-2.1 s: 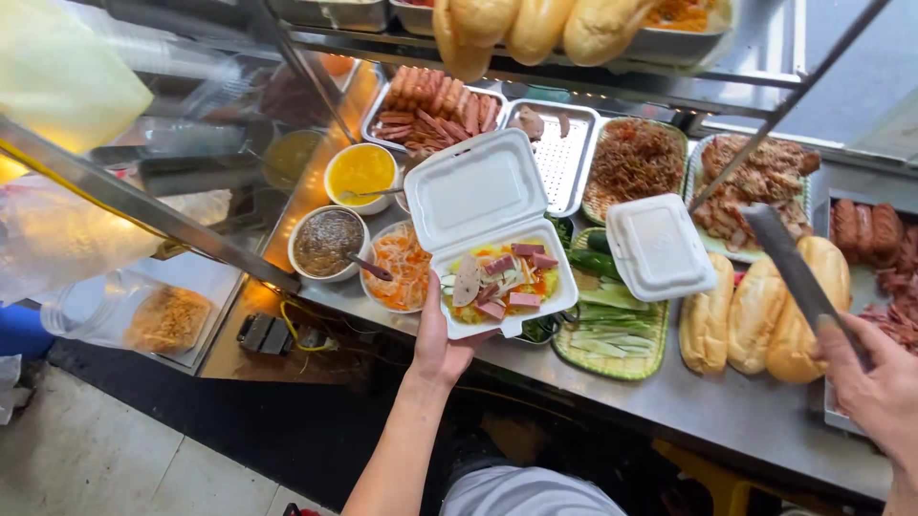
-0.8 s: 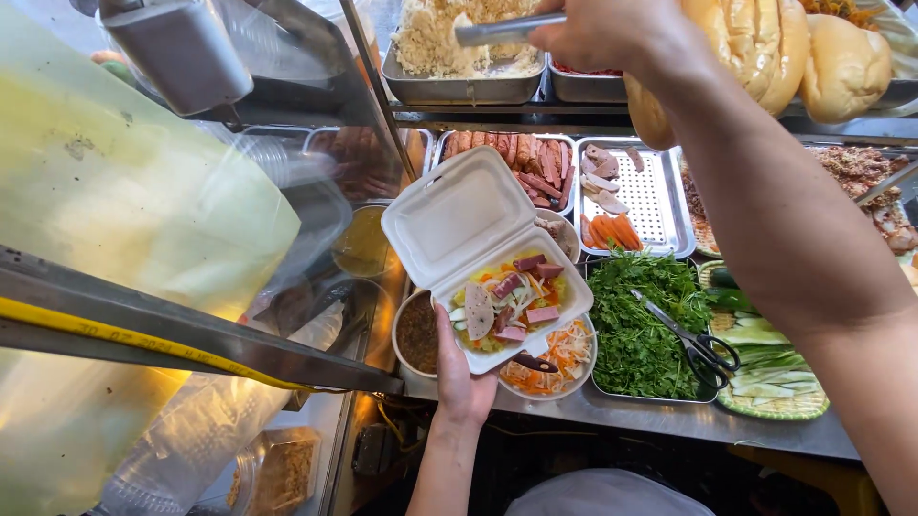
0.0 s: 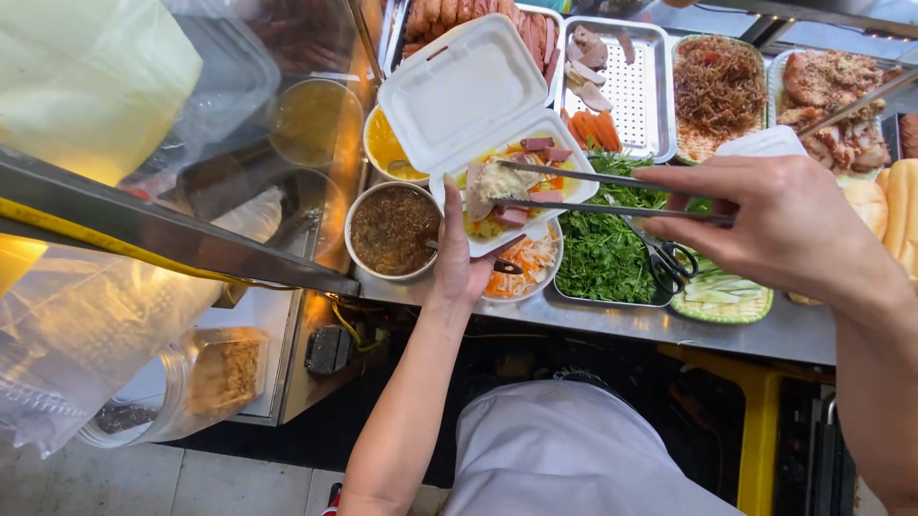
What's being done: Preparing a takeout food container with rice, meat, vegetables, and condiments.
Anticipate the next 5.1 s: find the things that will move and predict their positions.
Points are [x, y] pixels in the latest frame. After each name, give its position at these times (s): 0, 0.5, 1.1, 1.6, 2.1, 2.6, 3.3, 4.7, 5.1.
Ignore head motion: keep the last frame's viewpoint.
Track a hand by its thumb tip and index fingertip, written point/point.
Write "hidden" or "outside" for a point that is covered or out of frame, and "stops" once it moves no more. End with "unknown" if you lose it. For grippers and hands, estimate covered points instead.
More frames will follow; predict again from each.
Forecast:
white foam takeout box: [485, 135] [515, 141] [538, 145] [554, 148] [584, 152] [730, 169] [806, 186] [775, 169] [821, 175]
metal tongs: [610, 191] [697, 215] [681, 236] [720, 223] [723, 263] outside outside outside outside
clump of shredded chicken: [505, 181] [541, 190] [544, 198] [572, 202] [590, 210] [715, 232] [807, 236] [779, 220] [831, 222]
roast pork slice: hidden hidden hidden hidden hidden hidden hidden [917, 136] [854, 220]
left hand: [446, 190]/[496, 178] [504, 216]/[513, 188] [509, 208]/[534, 191] [540, 221]/[541, 190] [556, 216]/[571, 200] [690, 219]/[693, 205] [777, 225]/[769, 206] [729, 202]/[742, 186] [769, 204]/[789, 200]
right hand: [653, 232]/[642, 177] [735, 264]/[738, 221] [722, 282]/[720, 239] [747, 277]/[758, 229] [747, 319]/[755, 270] [906, 359]/[916, 313] outside outside outside

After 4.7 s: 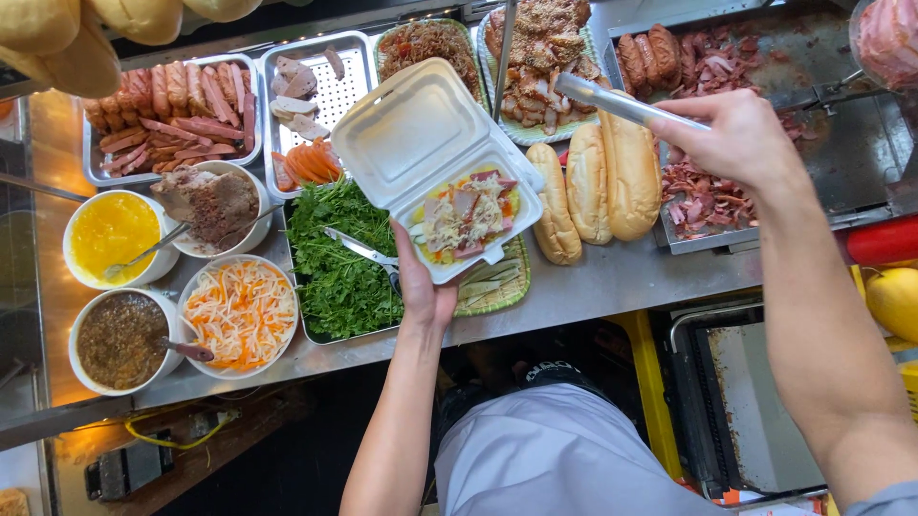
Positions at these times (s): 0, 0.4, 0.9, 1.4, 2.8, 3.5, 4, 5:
white foam takeout box: [436, 169] [478, 161] [547, 184] [624, 185] outside outside outside outside
metal tongs: [631, 107] [583, 256] [802, 248] [910, 252] [198, 339] [158, 360] stops
sauce ladle with brown handle: [179, 348] [179, 348] [179, 348] [179, 348] [179, 348] outside outside [120, 317]
clump of shredded chicken: [465, 215] [510, 202] [569, 238] [639, 238] hidden hidden hidden hidden
roast pork slice: [562, 89] [481, 211] [544, 265] [616, 262] outside outside outside outside
left hand: [391, 222]/[426, 192] [432, 210]/[476, 190] [495, 232]/[531, 213] [578, 236]/[600, 215] outside outside outside outside
right hand: [658, 126]/[660, 109] [623, 292]/[618, 252] [805, 280]/[817, 251] outside/[909, 250] [263, 340]/[258, 310] [12, 388]/[11, 370] [5, 285]/[22, 271] [248, 247]/[252, 251]

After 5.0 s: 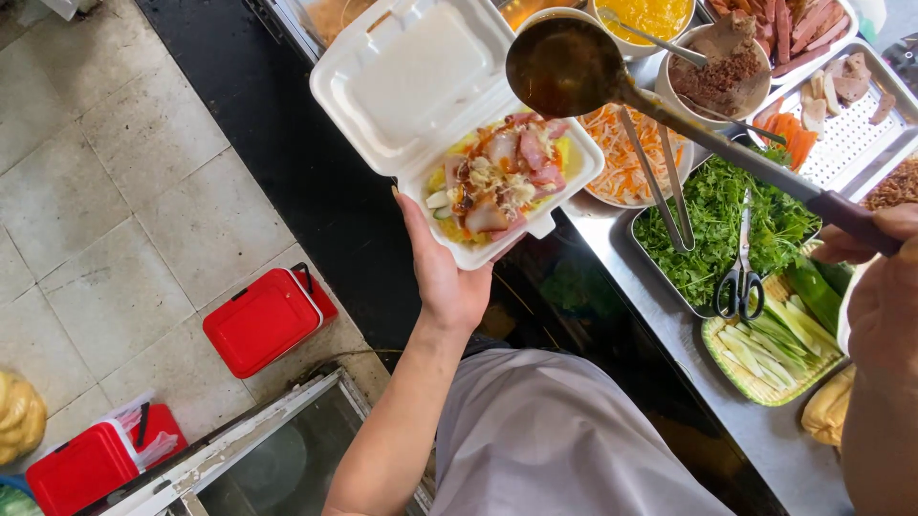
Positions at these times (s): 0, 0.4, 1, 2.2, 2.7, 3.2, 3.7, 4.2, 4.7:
white foam takeout box: [456, 126] [470, 102] [470, 118] [220, 55] [222, 56] [245, 49] [301, 99] [278, 141] [249, 49]
sauce ladle with brown handle: [696, 132] [664, 203] [696, 100] hidden hidden [656, 130] stops
roast pork slice: [488, 216] [503, 185] [490, 206] [262, 148] [266, 140] [284, 139] [279, 213] hidden hidden
pinch of fried shallots: hidden hidden hidden hidden outside [230, 52] [317, 178] hidden hidden
left hand: [397, 197]/[445, 154] [412, 177]/[463, 137] [417, 193]/[465, 153] [168, 122]/[222, 94] [174, 120]/[230, 88] [189, 119]/[252, 93] [198, 151]/[269, 130] [209, 142]/[262, 128] [237, 65]/[281, 55]
right hand: [912, 254]/[875, 244] [884, 326]/[864, 289] [809, 140]/[789, 133] [404, 59]/[409, 40] outside [246, 44]/[240, 32] outside/[304, 27] [238, 118]/[275, 117] [187, 32]/[265, 3]

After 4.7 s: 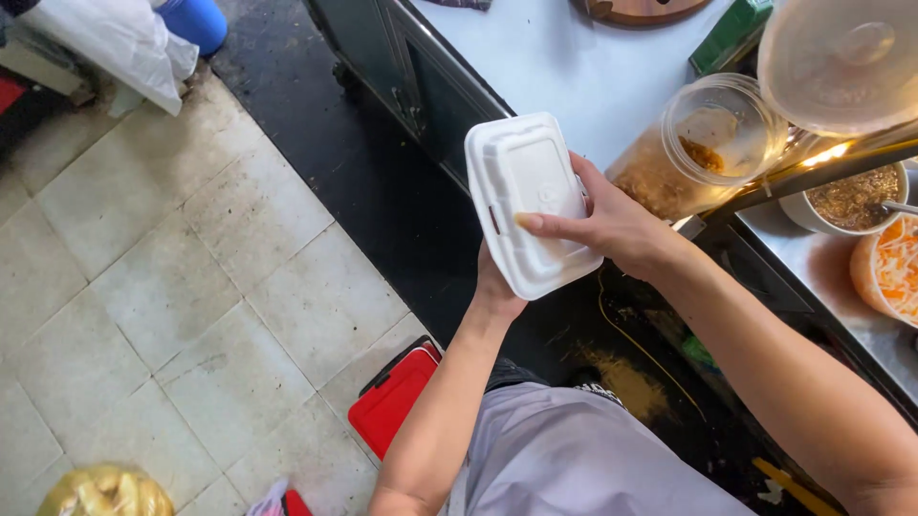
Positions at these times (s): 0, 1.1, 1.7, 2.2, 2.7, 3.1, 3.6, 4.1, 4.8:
white foam takeout box: [531, 205] [577, 55] hidden hidden hidden hidden hidden hidden hidden
left hand: [508, 217]/[528, 192] [567, 199]/[566, 214] outside outside outside outside outside/[912, 268] outside/[898, 269] [910, 283]/[890, 256]
right hand: [528, 222]/[548, 157] outside outside outside outside outside outside outside outside

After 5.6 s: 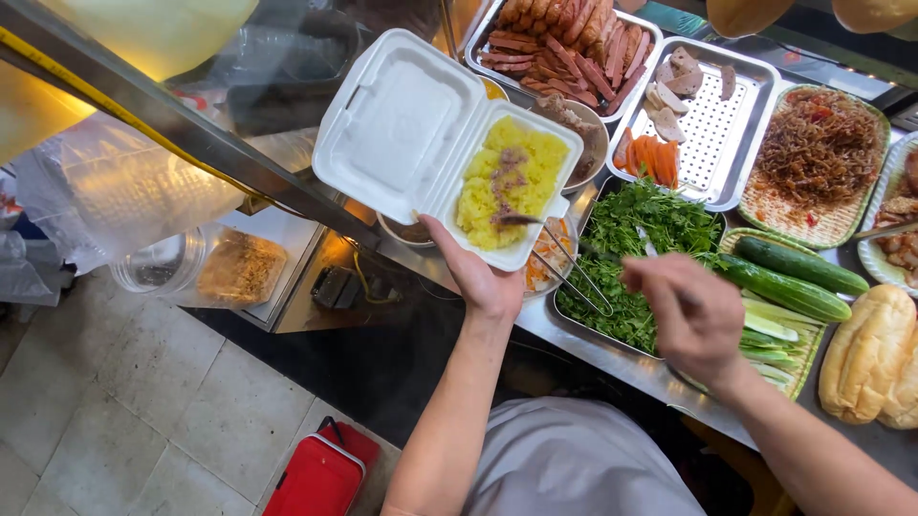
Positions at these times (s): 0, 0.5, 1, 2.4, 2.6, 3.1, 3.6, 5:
white foam takeout box: [448, 149] [449, 177] [418, 227] [437, 204] [447, 191] [435, 172] [405, 190] outside
metal pate spoon: [559, 234] [616, 168] [562, 190] [567, 195] [560, 216] [595, 195] [615, 228] [648, 167]
left hand: [422, 220]/[455, 173] [411, 253]/[443, 206] [375, 287]/[403, 242] [396, 262]/[423, 220] [409, 249]/[441, 205] [400, 240]/[438, 192] [377, 244]/[419, 204] [799, 442]/[831, 412]
right hand: [642, 275]/[627, 263] [681, 169]/[656, 171] [572, 202]/[569, 197] [631, 214]/[611, 204] [594, 271]/[590, 256] [636, 246]/[629, 233] [649, 265]/[634, 250] outside

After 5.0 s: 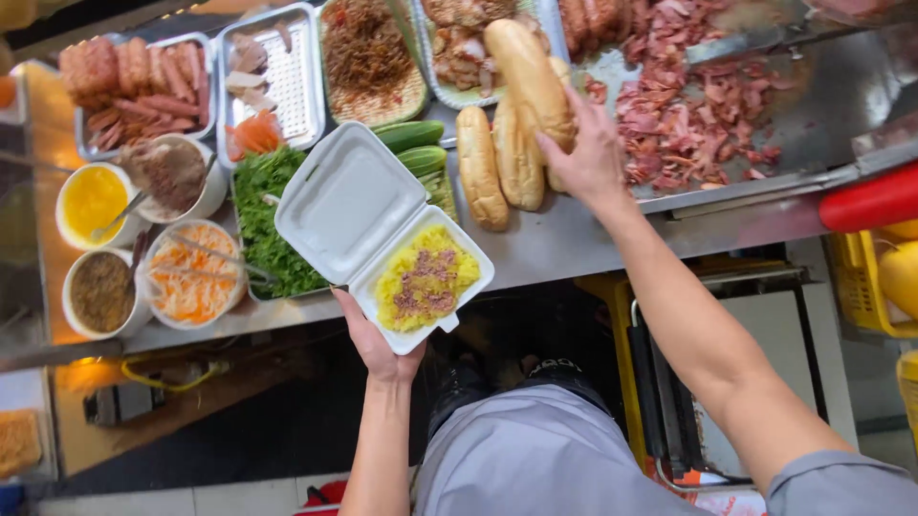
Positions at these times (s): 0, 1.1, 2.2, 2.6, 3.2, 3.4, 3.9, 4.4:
white foam takeout box: [383, 236] [222, 324] [508, 196] stops
black-handled scissors: hidden [437, 255] [654, 209] [618, 224] [548, 258] [534, 265] [528, 275] [506, 296]
left hand: [333, 286]/[376, 240] [243, 344]/[289, 298] [396, 245]/[406, 232] [430, 245]/[426, 230] [427, 249]/[414, 235] [425, 240]/[418, 230] [429, 236]/[420, 222] [400, 236]/[399, 229]
right hand: [544, 142]/[573, 90] [436, 277]/[440, 250] [626, 241]/[642, 218] [598, 252]/[613, 225] [546, 293]/[553, 255] [537, 306]/[540, 267] [537, 314]/[536, 277] [509, 316]/[498, 309]

